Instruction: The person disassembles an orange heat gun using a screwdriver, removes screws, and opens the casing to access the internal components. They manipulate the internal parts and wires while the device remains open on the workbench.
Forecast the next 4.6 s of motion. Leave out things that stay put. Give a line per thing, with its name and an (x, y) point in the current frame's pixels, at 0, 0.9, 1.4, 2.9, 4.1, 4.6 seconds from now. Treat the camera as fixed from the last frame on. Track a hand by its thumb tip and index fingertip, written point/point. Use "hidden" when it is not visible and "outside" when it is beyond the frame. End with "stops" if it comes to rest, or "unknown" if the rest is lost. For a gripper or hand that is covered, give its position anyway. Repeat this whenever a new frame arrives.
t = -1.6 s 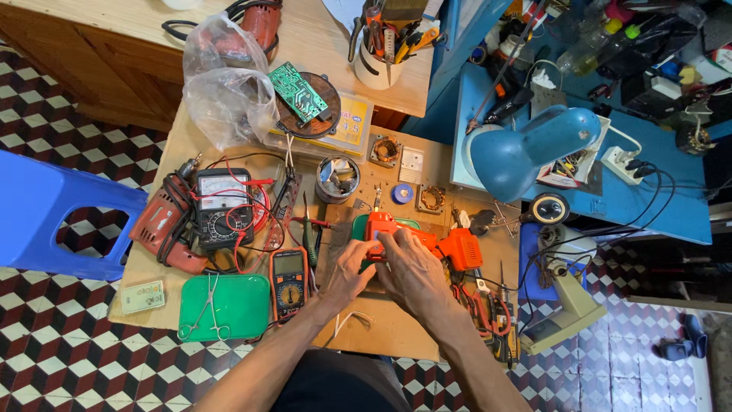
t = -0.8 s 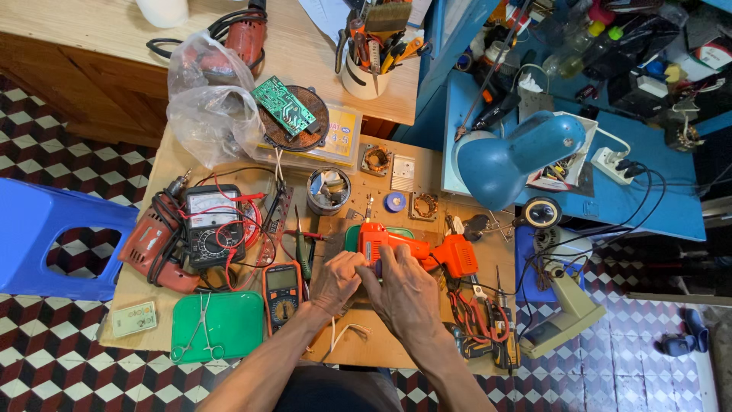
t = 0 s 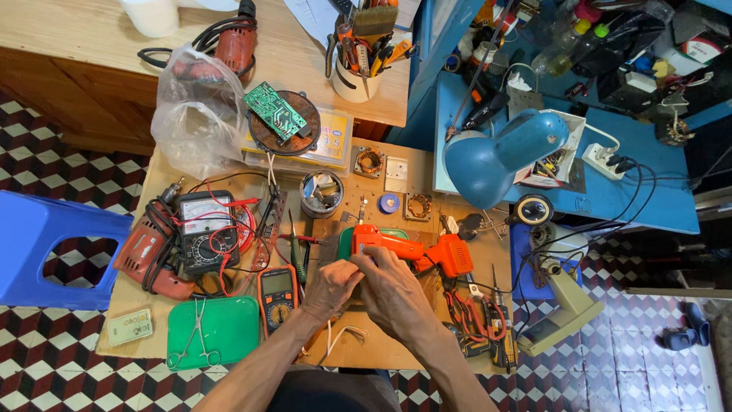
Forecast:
orange heat gun with blue label: (380, 244) (380, 243) (379, 244) (371, 256) (364, 260) (363, 258)
purple-handled screwdriver: (373, 260) (377, 263) hidden (455, 261) (450, 258) (449, 255)
left hand: (362, 273)/(358, 269) (359, 278)/(356, 269) (365, 272)/(351, 265) (408, 274)/(402, 252) (404, 267)/(400, 257) (405, 266)/(401, 256)
right hand: (362, 283)/(360, 258) (359, 279)/(362, 262) (356, 281)/(361, 262) (466, 261)/(468, 255) stops

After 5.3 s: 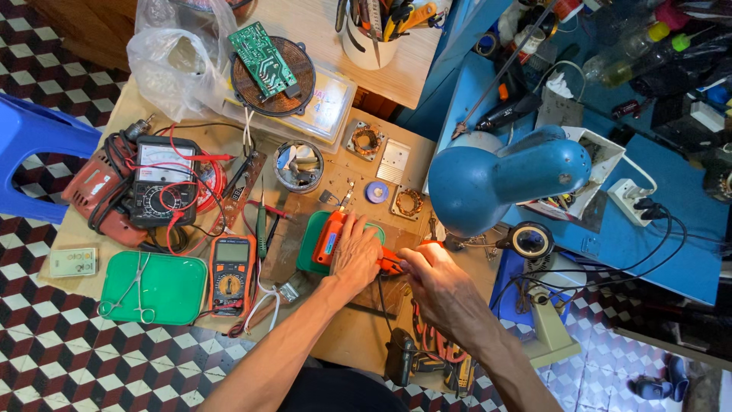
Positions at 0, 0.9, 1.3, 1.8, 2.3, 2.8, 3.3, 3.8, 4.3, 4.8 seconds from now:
orange heat gun with blue label: (340, 241) (323, 242) (323, 240) (322, 240) (321, 241) (322, 244) (326, 242) stops
purple-handled screwdriver: (400, 261) (397, 261) (399, 261) (394, 261) (403, 261) (403, 267) (425, 340) (352, 331) (351, 320) (354, 318)
right hand: (405, 276)/(405, 252) (406, 268)/(403, 250) (403, 267)/(408, 248) (403, 267)/(404, 251) (410, 272)/(415, 255) (419, 275)/(417, 258) (440, 358)/(447, 346) (376, 340)/(375, 331) (380, 326)/(381, 314) (377, 322)/(376, 311)

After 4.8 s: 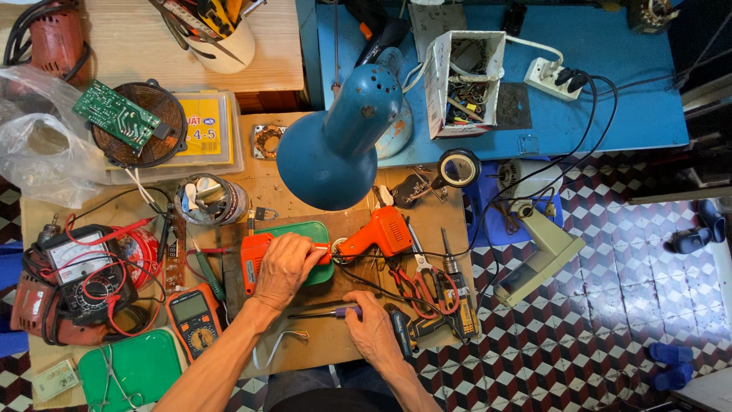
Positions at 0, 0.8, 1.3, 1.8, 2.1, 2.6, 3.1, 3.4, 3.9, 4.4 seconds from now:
orange heat gun with blue label: (261, 255) (260, 257) (280, 260) stops
left hand: (321, 252)/(311, 248) (310, 253)/(302, 241) (274, 276)/(247, 267) (278, 270)/(260, 266) stops
right hand: (349, 311)/(348, 300) (339, 291)/(339, 283) (318, 253)/(329, 254) (321, 260)/(319, 254) (315, 265)/(311, 257) (322, 267)/(313, 258) (326, 257)/(326, 255) (323, 268)/(317, 260) (322, 264)/(316, 259) (328, 261)/(323, 258)

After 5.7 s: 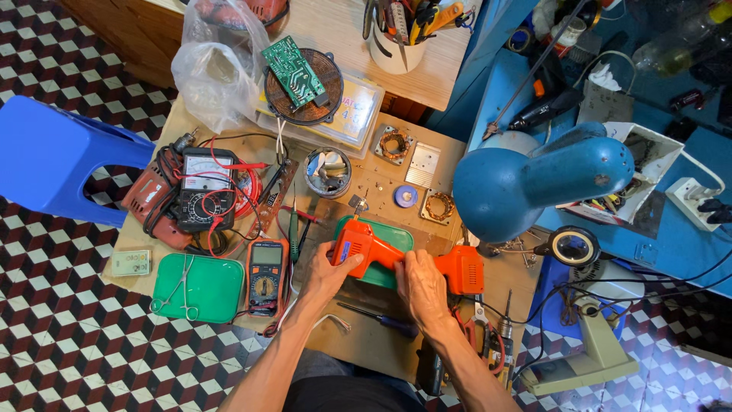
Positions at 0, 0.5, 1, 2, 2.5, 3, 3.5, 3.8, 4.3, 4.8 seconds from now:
orange heat gun with blue label: (365, 247) (365, 248) (366, 247) (367, 248) (368, 251) (388, 260) (367, 257) (370, 254) (393, 261) (387, 267)
left hand: (359, 257)/(337, 245) (359, 257)/(337, 244) (359, 257)/(337, 245) (404, 268)/(406, 259) (406, 253)/(401, 250) (394, 238)/(391, 235) (310, 246)/(312, 243) (312, 258)/(312, 256) (339, 249)/(337, 242) (341, 267)/(356, 259)
right hand: (400, 268)/(407, 265) (403, 269)/(404, 267) (404, 268)/(406, 262) (412, 288)/(405, 287) (415, 265)/(400, 267) (422, 278)/(406, 284) (392, 277)/(394, 243) (392, 277)/(395, 242) (408, 289)/(423, 259) (403, 295)/(416, 265)

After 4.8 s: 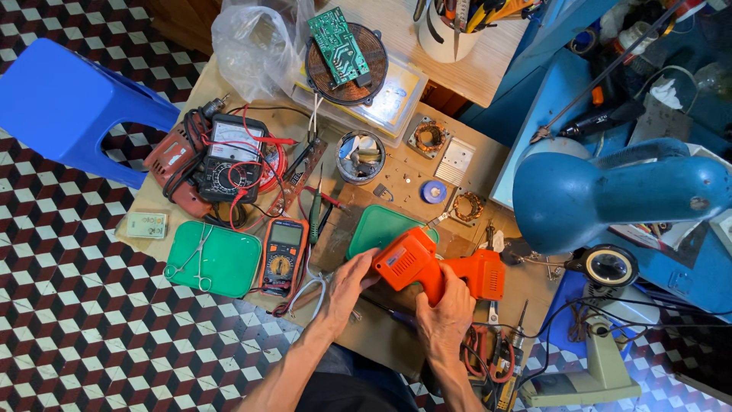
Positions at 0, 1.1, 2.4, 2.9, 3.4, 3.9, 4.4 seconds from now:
orange heat gun with blue label: (413, 263) (379, 228) (416, 230) (418, 238) (364, 256) (355, 259) (355, 252)
left hand: (365, 258)/(380, 251) (342, 224)/(352, 216) (379, 215)/(386, 204) (352, 205)/(382, 210) (356, 218)/(377, 209) (353, 205)/(366, 209) (349, 203)/(362, 207)
right hand: (426, 294)/(444, 264) (428, 255)/(417, 253) (446, 241)/(414, 245) (456, 241)/(412, 255) (371, 312)/(389, 267) (376, 331)/(381, 290) (377, 317)/(379, 284)

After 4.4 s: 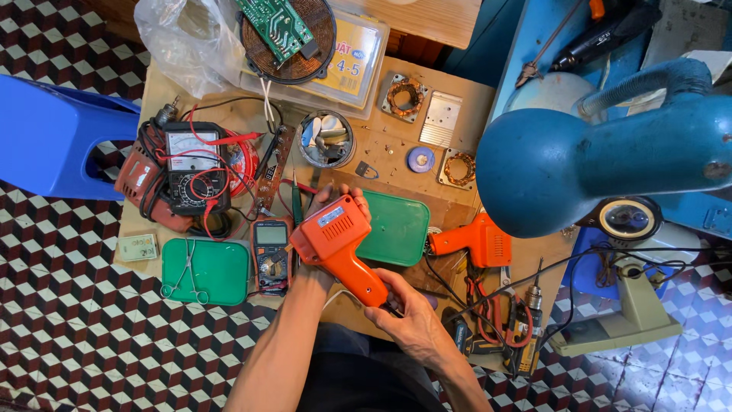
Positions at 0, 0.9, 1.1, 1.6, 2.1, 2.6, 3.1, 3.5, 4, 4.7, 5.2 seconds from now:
orange heat gun with blue label: (339, 243) (346, 237) (351, 237) (343, 240) (348, 299) (343, 291) (356, 304) (358, 307) (353, 295) (366, 237) (376, 232)
thin pale wire: hidden hidden hidden hidden hidden hidden hidden hidden hidden (463, 311) (489, 294)
left hand: (327, 187)/(341, 191) (340, 237)/(337, 220) (345, 232)/(342, 224) (339, 238)/(335, 224) (334, 327)/(333, 286) (329, 319)/(328, 290) (320, 320)/(335, 302) (332, 296)/(339, 286) (343, 304)/(336, 276) (354, 239)/(354, 220) (369, 247)/(354, 215)
right hand: (366, 313)/(370, 274) (390, 231)/(402, 206) (413, 256)/(429, 220) (427, 268)/(437, 228) (398, 303)/(400, 271) (406, 314)/(421, 270) (418, 303)/(396, 304) (413, 306)/(398, 299) (449, 255)/(447, 262) (469, 318)/(460, 325) (451, 280)/(453, 275)

